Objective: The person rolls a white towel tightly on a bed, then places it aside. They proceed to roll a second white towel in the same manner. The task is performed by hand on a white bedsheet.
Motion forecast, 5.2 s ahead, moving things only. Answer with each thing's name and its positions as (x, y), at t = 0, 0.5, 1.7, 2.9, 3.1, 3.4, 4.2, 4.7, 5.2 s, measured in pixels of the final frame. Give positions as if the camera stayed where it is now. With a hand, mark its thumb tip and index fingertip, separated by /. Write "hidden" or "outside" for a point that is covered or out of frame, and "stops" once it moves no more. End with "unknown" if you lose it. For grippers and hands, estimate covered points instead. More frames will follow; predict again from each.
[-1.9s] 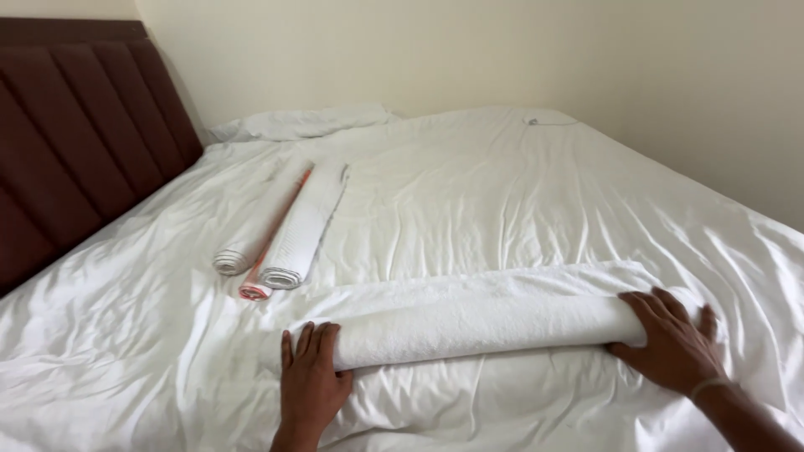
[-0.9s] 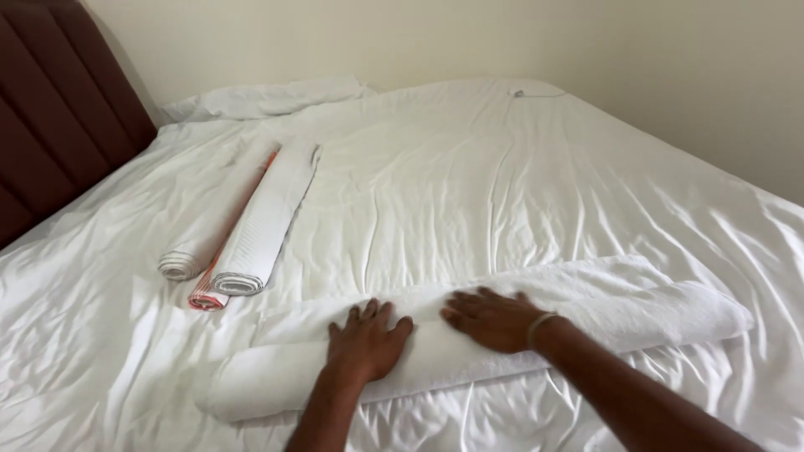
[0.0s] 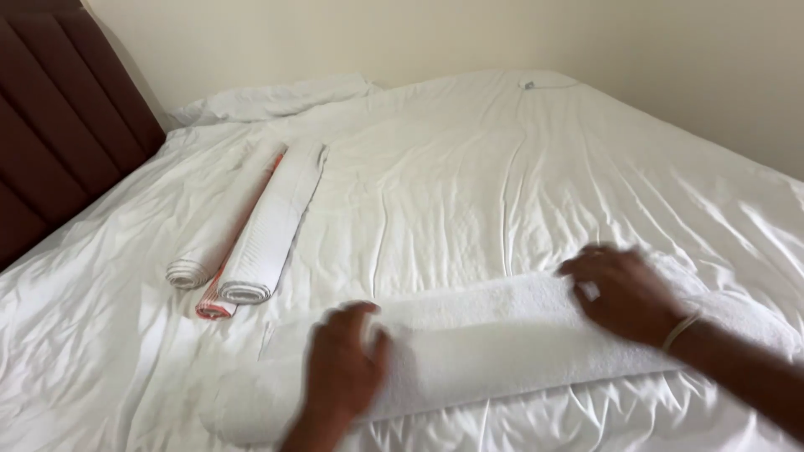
white towel with ribbed band: (496, 352) (496, 356) (519, 356) (506, 348) (504, 354) (510, 348) (486, 355) (487, 347) (503, 354)
left hand: (380, 333)/(371, 309) (359, 395)/(319, 355) (317, 407)/(278, 373) (231, 401)/(219, 409) (233, 404)/(221, 410) (226, 402)/(220, 412) (339, 432)/(323, 368) (339, 430)/(319, 370) (314, 424)/(321, 365)
right hand: (573, 288)/(558, 273) (601, 355)/(593, 310) (698, 363)/(720, 318) (700, 378)/(703, 311) (700, 380)/(703, 314) (707, 380)/(710, 313) (611, 388)/(594, 308) (720, 391)/(777, 327) (650, 385)/(643, 311)

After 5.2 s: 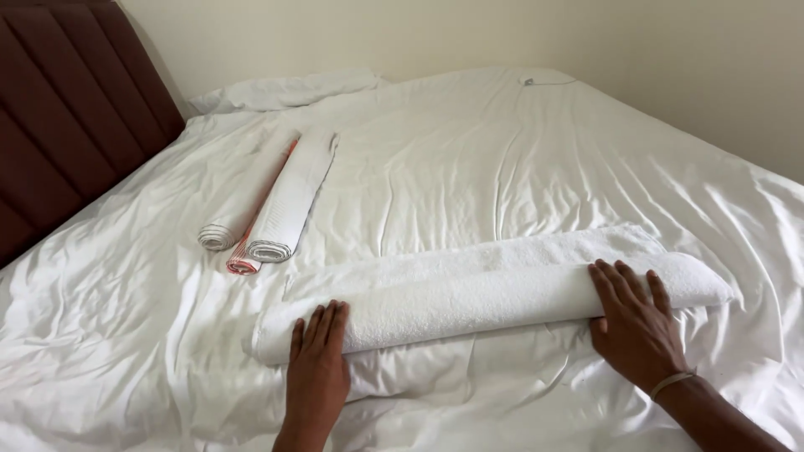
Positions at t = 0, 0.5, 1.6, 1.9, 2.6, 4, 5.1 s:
left hand: (334, 351)/(340, 304) (319, 357)/(329, 314) (328, 300)/(329, 279) (380, 330)/(371, 292) (327, 332)/(327, 284) (377, 338)/(346, 300) (349, 352)/(317, 312)
right hand: (598, 322)/(593, 264) (616, 316)/(595, 277) (608, 269)/(589, 270) (591, 255)/(580, 258) (565, 298)/(556, 253) (490, 307)/(473, 268) (546, 293)/(555, 258)

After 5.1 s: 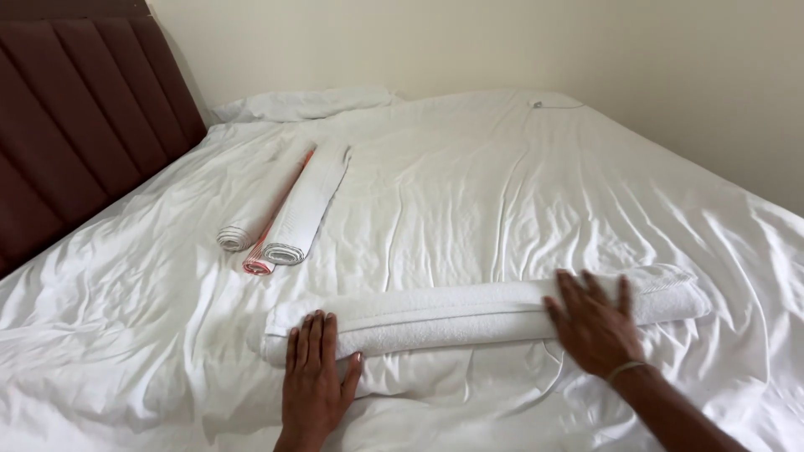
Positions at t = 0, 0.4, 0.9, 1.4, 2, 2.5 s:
left hand: (357, 355)/(327, 315) (333, 342)/(327, 315) (318, 334)/(323, 321) (315, 327)/(322, 324) (469, 293)/(434, 267) (444, 298)/(421, 275)
right hand: (551, 303)/(560, 269) (703, 311)/(714, 296) (633, 302)/(617, 282) (638, 303)/(621, 284) (568, 300)/(556, 288) (478, 292)/(487, 263)

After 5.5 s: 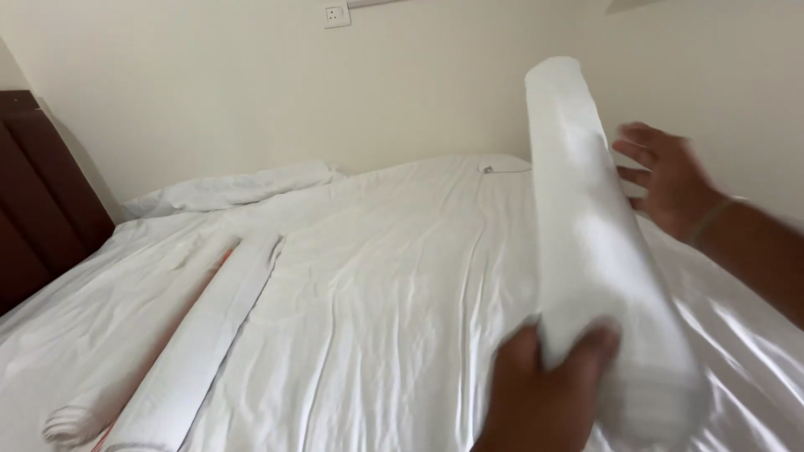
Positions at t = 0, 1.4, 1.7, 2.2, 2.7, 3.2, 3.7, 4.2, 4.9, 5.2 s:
white towel with ribbed band: (593, 245) (611, 248) stops
white towel with diagonal-striped border: (203, 342) (203, 342) (203, 342) (170, 337) (328, 386) (456, 385) (460, 371) outside outside outside
left hand: (614, 302)/(595, 305) (456, 447)/(453, 415) outside/(171, 448) outside/(137, 414) outside outside outside outside outside outside
right hand: (625, 138)/(614, 146) (625, 373)/(623, 356) (467, 447)/(456, 408) outside/(465, 439) outside/(499, 437) outside/(567, 442) (499, 440)/(473, 351) outside/(513, 411) outside/(603, 450) outside/(596, 437)

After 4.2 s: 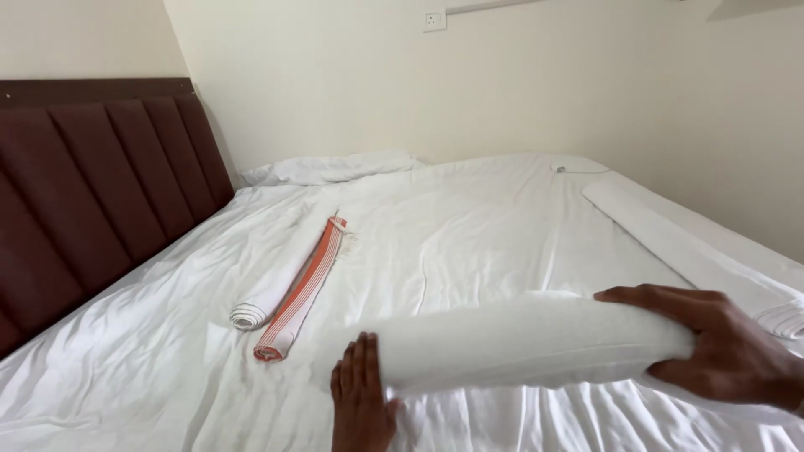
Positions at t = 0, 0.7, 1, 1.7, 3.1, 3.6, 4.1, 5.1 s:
white towel with diagonal-striped border: (528, 344) (504, 407) (511, 394) (495, 384) (472, 250) (474, 299) (480, 320) (484, 324)
left hand: (397, 401)/(369, 329) outside/(339, 403) (341, 426)/(349, 398) (298, 416)/(296, 382) (315, 365)/(332, 340) unknown
right hand: (629, 368)/(590, 300) (666, 396)/(641, 372) (639, 428)/(637, 358) (641, 398)/(620, 346) (692, 317)/(651, 292) (696, 434)/(676, 399) outside/(732, 417) outside

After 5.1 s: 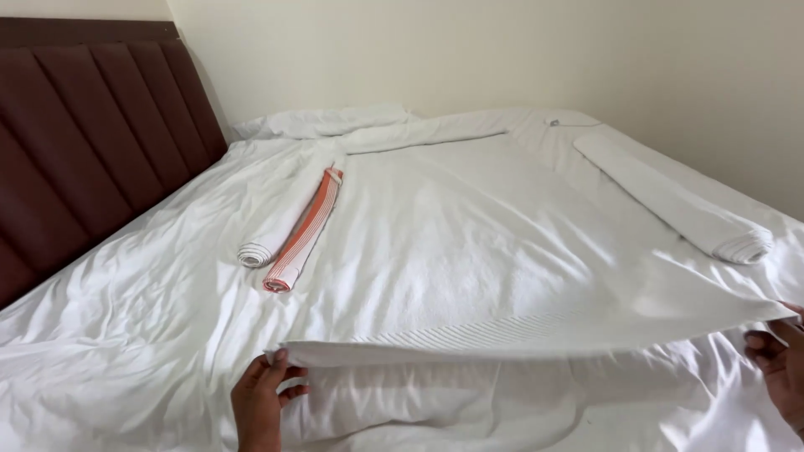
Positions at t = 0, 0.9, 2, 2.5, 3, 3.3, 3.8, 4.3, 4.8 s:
white towel with diagonal-striped border: (471, 239) (463, 232) (459, 237) (457, 240) (458, 242) (458, 243) (448, 242) stops
left hand: (283, 357)/(291, 355) (278, 371)/(277, 383) unknown
right hand: (754, 332)/(751, 324) (737, 322)/(751, 328) (733, 321)/(741, 326) (735, 307)/(741, 321) (724, 329)/(738, 336) (712, 326)/(729, 337) (663, 314)/(675, 291) (540, 387)/(517, 339) (673, 367)/(684, 315)

